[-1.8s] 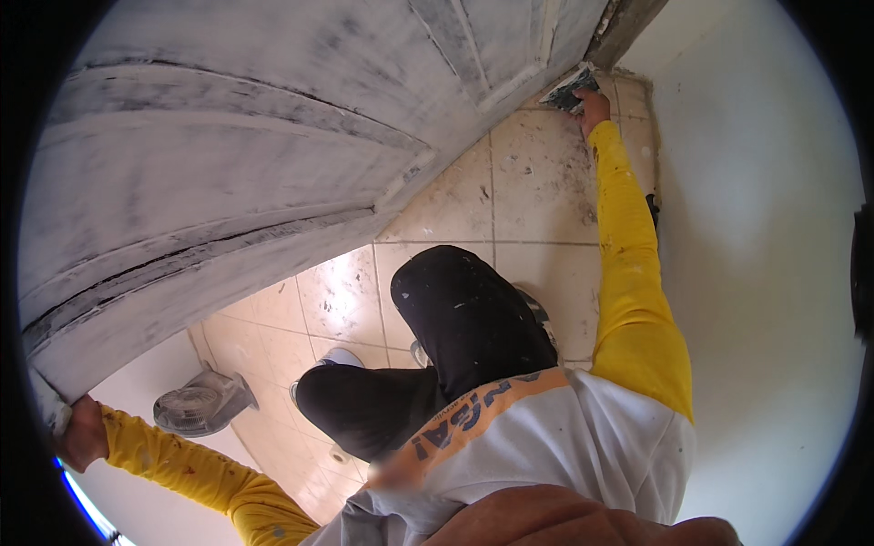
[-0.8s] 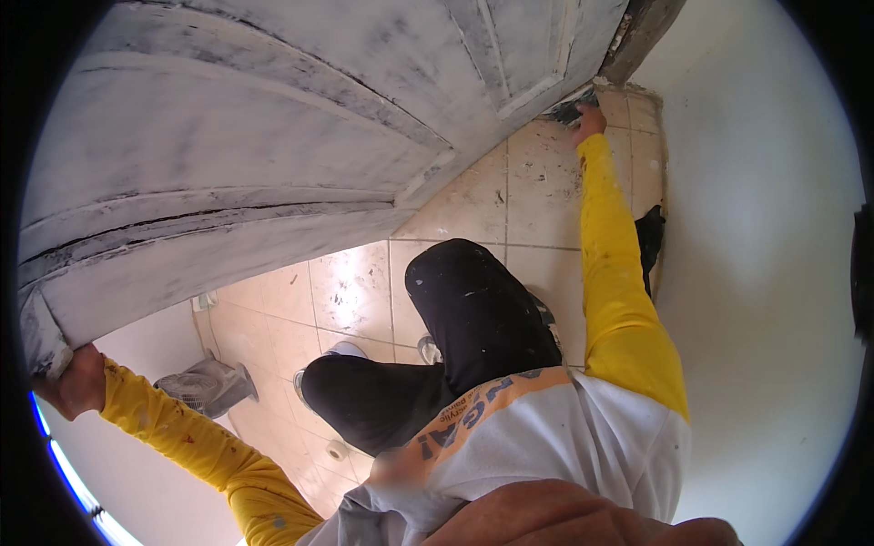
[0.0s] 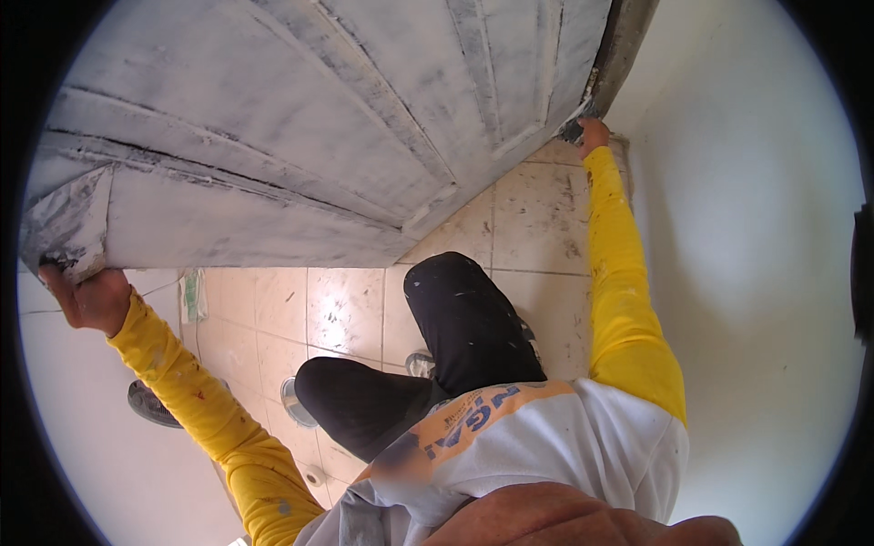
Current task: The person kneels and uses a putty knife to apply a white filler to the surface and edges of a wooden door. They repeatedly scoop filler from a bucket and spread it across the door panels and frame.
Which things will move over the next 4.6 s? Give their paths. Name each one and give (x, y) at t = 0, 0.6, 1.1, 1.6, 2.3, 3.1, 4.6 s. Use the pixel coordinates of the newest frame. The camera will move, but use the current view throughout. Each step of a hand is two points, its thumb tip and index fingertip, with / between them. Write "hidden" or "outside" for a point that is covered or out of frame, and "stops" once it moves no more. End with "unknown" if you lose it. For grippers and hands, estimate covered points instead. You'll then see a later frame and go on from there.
wide metal putty knife: (68, 225) (86, 196) (204, 366) (233, 427) (308, 429) (248, 386) (302, 443)
smaller metal putty knife: (575, 126) (523, 125) (317, 301) (238, 430) (295, 402) (362, 346) (395, 390)
white paneled wooden door: (335, 116) (334, 108) (367, 95) stops
left hand: (46, 275)/(43, 239) (51, 250)/(51, 216) (180, 394)/(172, 362) (221, 437)/(216, 421) (298, 441)/(296, 429) (255, 407)/(264, 386) (295, 457)/(313, 448)
right hand: (575, 117)/(579, 115) (544, 134)/(529, 121) (349, 336)/(341, 321) (252, 442)/(237, 422) (308, 395)/(296, 397) (385, 346)/(355, 342) (409, 392)/(396, 380)

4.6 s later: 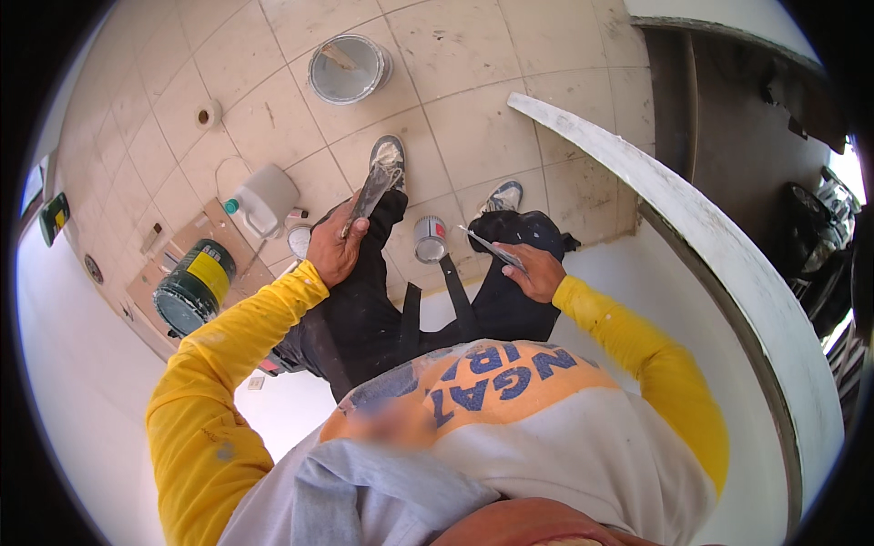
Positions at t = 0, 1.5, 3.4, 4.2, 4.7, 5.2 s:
wide metal putty knife: (369, 195) (96, 147) (803, 466) hidden hidden hidden
white paneled wooden door: (710, 239) (798, 484) (740, 524) hidden hidden hidden
left hand: (364, 217)/(364, 198) (66, 224)/(153, 182) unknown

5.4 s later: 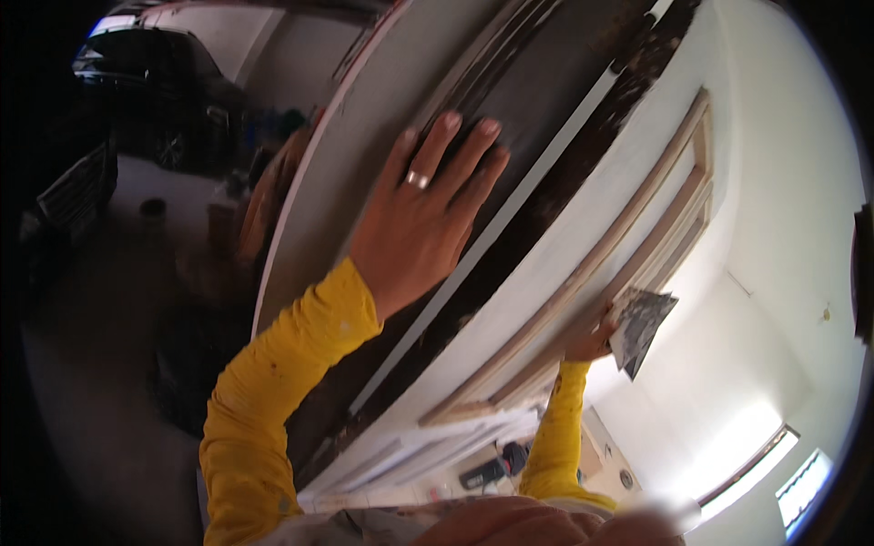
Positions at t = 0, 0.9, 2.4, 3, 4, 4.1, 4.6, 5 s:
wide metal putty knife: (642, 328) (649, 308) (650, 310) (641, 314) (622, 317) (617, 314) (631, 391) (565, 538)
white paneled wooden door: (580, 321) (479, 402) (463, 411) (468, 404) (552, 327) (542, 331) (458, 377) (458, 377)
left hand: (464, 207)/(499, 157) (413, 437)/(383, 403) (348, 490)/(328, 461) (323, 488)/(311, 467) (378, 459)/(348, 433) (377, 455)/(350, 429) (325, 494)/(315, 468) outside/(282, 545)
right hand: (614, 322)/(623, 310) (615, 298)/(628, 291) (606, 294)/(616, 289) (610, 310)/(624, 306) (598, 314)/(607, 302) (595, 312)/(601, 300) (614, 397)/(612, 390) (554, 545)/outside

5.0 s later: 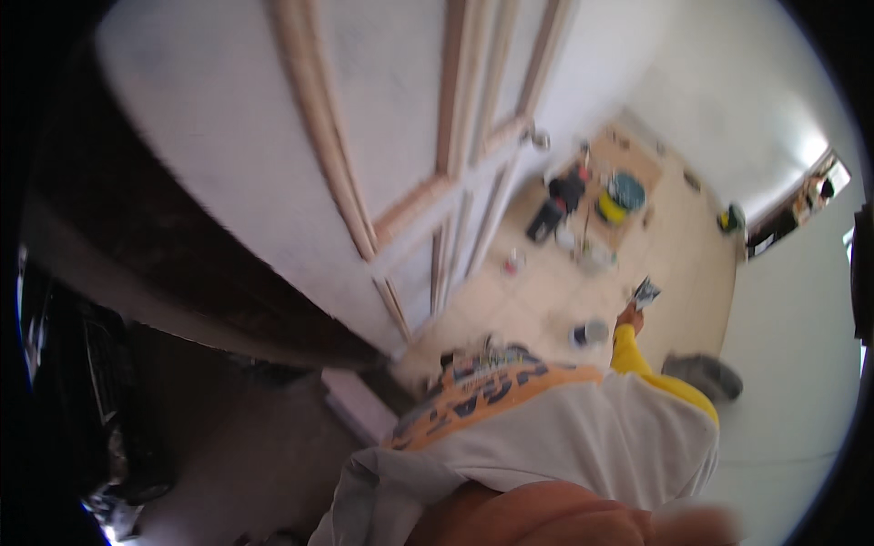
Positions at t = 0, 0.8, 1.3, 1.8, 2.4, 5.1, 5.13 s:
wide metal putty knife: (645, 292) (624, 366) (630, 355) (614, 389) (612, 352) hidden hidden
left hand: (399, 437)/(394, 423) (453, 336)/(453, 328) (455, 300)/(463, 297) (553, 244)/(552, 245) (595, 272)/(594, 272) (733, 194)/(730, 194) (745, 178)/(744, 178)
right hand: (634, 304)/(634, 308) (622, 366)/(618, 376) (626, 358)/(621, 367) (604, 387)/(603, 394) (611, 350)/(609, 357) (779, 287)/(778, 288) (788, 277)/(787, 277)

